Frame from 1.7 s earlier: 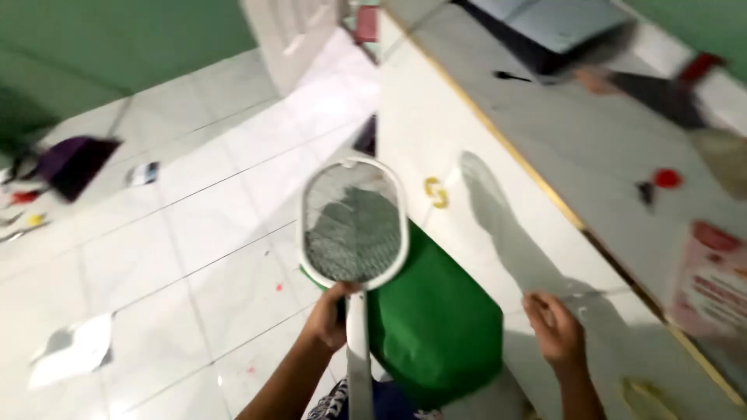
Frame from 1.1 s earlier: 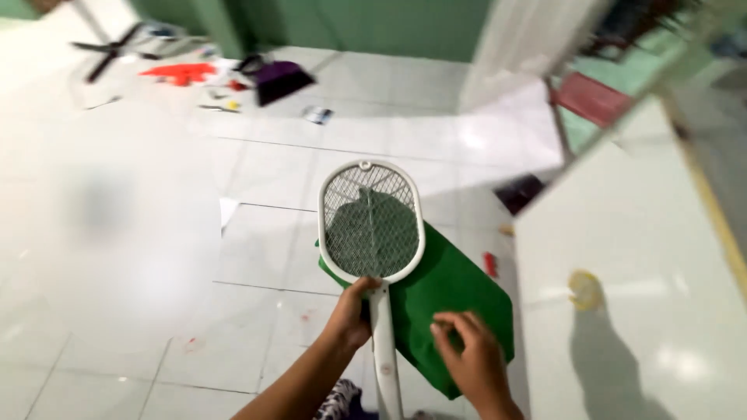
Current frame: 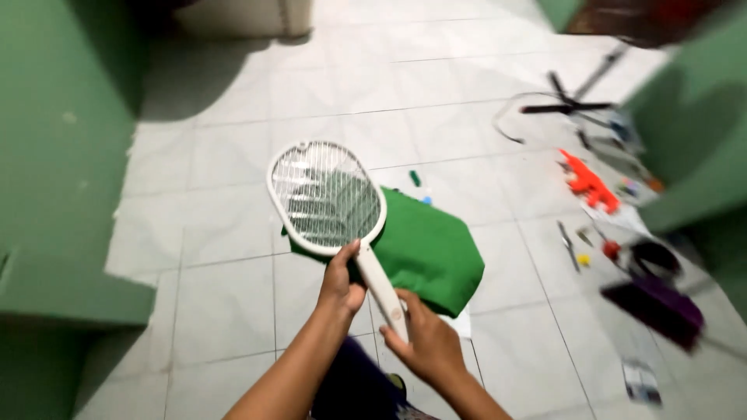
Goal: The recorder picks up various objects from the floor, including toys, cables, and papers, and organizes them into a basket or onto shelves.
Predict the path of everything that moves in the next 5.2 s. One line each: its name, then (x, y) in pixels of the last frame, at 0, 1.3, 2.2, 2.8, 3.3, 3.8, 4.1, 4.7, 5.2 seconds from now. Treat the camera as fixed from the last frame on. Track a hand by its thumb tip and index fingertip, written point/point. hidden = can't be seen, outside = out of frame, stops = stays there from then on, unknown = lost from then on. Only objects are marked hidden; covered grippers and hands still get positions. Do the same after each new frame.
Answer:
white electric mosquito racket: (347, 224) (416, 5) outside outside outside outside outside outside outside
folded green fabric bag: (403, 243) outside outside outside outside outside outside outside outside
left hand: (355, 243)/(359, 244) outside outside outside outside outside outside outside outside
right hand: (382, 333)/(397, 293) outside outside outside outside outside outside outside outside

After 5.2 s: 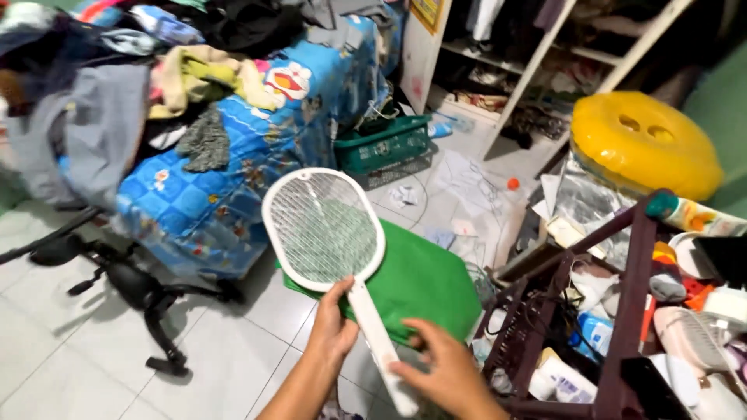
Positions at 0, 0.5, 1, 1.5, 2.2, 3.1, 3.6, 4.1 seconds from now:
white electric mosquito racket: (338, 259) (346, 206) (470, 297) (503, 371) (526, 358) (526, 358) (526, 358) hidden
folded green fabric bag: (397, 274) (371, 220) (412, 182) (437, 182) (418, 236) (498, 338) (499, 355) hidden
left hand: (349, 280)/(356, 277) (351, 200)/(346, 190) (408, 167)/(407, 161) (434, 160)/(434, 159) (442, 179)/(437, 189) (423, 197)/(418, 207) (395, 244)/(391, 253) (413, 270)/(416, 267)
right hand: (391, 369)/(405, 317) (358, 256)/(375, 233) (442, 272)/(449, 279) (488, 309)/(484, 316) (432, 242)/(430, 247) (497, 341)/(494, 333) (437, 325)/(431, 333) (444, 288)/(457, 294)

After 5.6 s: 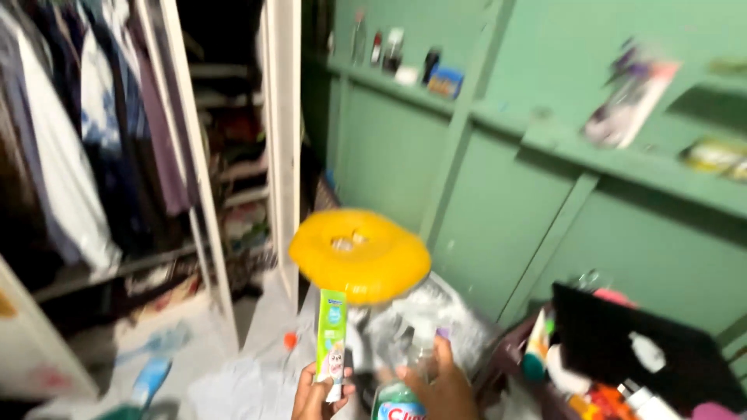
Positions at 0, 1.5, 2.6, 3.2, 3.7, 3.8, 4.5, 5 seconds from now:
clear spray bottle of green cleaner: (406, 391) (534, 82) (493, 96) (493, 96) (493, 96) hidden hidden hidden
lime green face wash tube: (331, 342) (446, 105) (501, 92) (526, 97) (526, 97) hidden hidden hidden
left hand: (328, 380)/(330, 364) (450, 115)/(453, 108) (486, 99)/(485, 86) (469, 105)/(465, 90) (477, 174)/(481, 168) (469, 198)/(480, 201) (322, 412)/(334, 416) outside
right hand: (403, 369)/(422, 334) (515, 93)/(558, 64) (493, 79)/(496, 69) (528, 69)/(554, 56) (489, 153)/(482, 158) (484, 178)/(474, 182) outside outside

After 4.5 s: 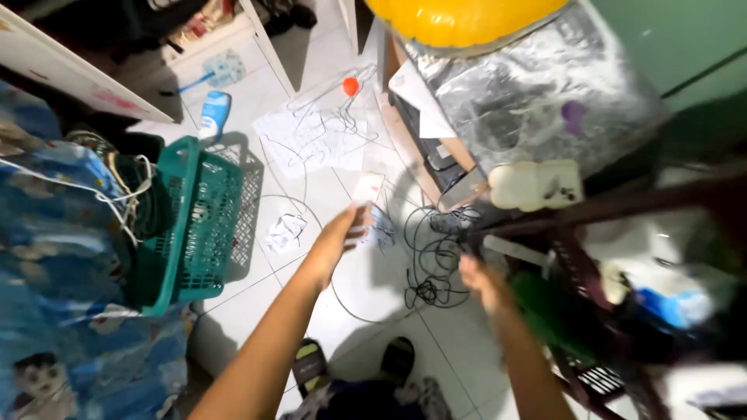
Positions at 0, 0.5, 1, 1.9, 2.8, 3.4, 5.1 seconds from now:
teal plastic basket: (189, 224) (189, 224) (186, 224) (353, 332) outside outside hidden
small toy soccer ball: hidden (199, 207) (180, 214) (391, 291) outside hidden hidden
left hand: (350, 208)/(369, 208) (267, 282)/(243, 270) (205, 271)/(199, 264) (282, 316)/(274, 294) (401, 355)/(404, 329) (390, 295)/(400, 275) (308, 262)/(312, 245)
right hand: (476, 267)/(464, 259) (379, 302)/(384, 293) (292, 269)/(297, 264) (365, 401)/(382, 397) (467, 407)/(487, 415) (486, 362)/(500, 364) (448, 270)/(463, 272)

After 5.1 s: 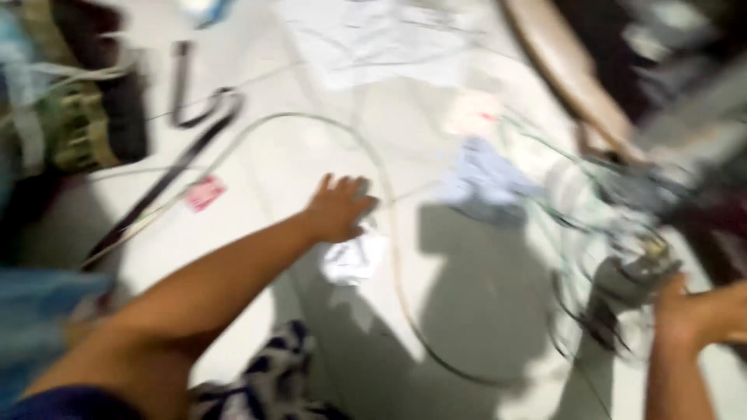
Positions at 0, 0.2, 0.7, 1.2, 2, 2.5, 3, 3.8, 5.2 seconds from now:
beige power strip with long cord: hidden hidden hidden hidden (123, 91) (152, 169) (190, 273) (230, 273) (240, 268)
white power cable with plug: (58, 76) (58, 76) (58, 76) (58, 76) (58, 76) (58, 76) (58, 76) (175, 124) (163, 128)
left hand: (362, 235)/(374, 202) (318, 218)/(311, 187) (124, 253)/(116, 259) (194, 260)/(191, 247) (258, 192)/(252, 186) (333, 204)/(332, 214) (243, 228)/(244, 223) (261, 284)/(241, 255) (265, 282)/(253, 242)
right hand: (685, 278)/(743, 285) (446, 240)/(463, 223) (438, 250)/(440, 254) (522, 215)/(514, 214) (544, 238)/(540, 242) (440, 220)/(454, 195) (361, 216)/(362, 206) (256, 268)/(240, 249) (273, 271)/(274, 269)

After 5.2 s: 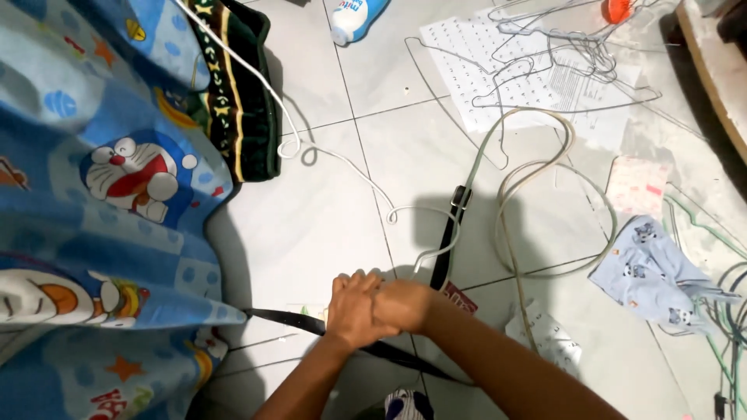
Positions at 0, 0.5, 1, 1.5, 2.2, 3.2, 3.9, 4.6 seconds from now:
beige power strip with long cord: (362, 313) (369, 310) (373, 309) (378, 310) (399, 314) (408, 322) (435, 303) (609, 343)
white power cable with plug: (298, 146) (308, 143) (306, 145) (311, 146) (351, 132) (303, 117) stops
left hand: (393, 337)/(379, 287) (393, 337)/(386, 310) (396, 334)/(389, 318) (408, 326)/(397, 295) (448, 287)/(434, 266) (472, 254)/(470, 236) (561, 283)/(563, 271) outside
right hand: (393, 320)/(394, 318) (397, 332)/(401, 326) (401, 326)/(401, 314) (400, 331)/(403, 320) (525, 284)/(504, 257) (485, 247)/(464, 241) (525, 314)/(528, 305) outside

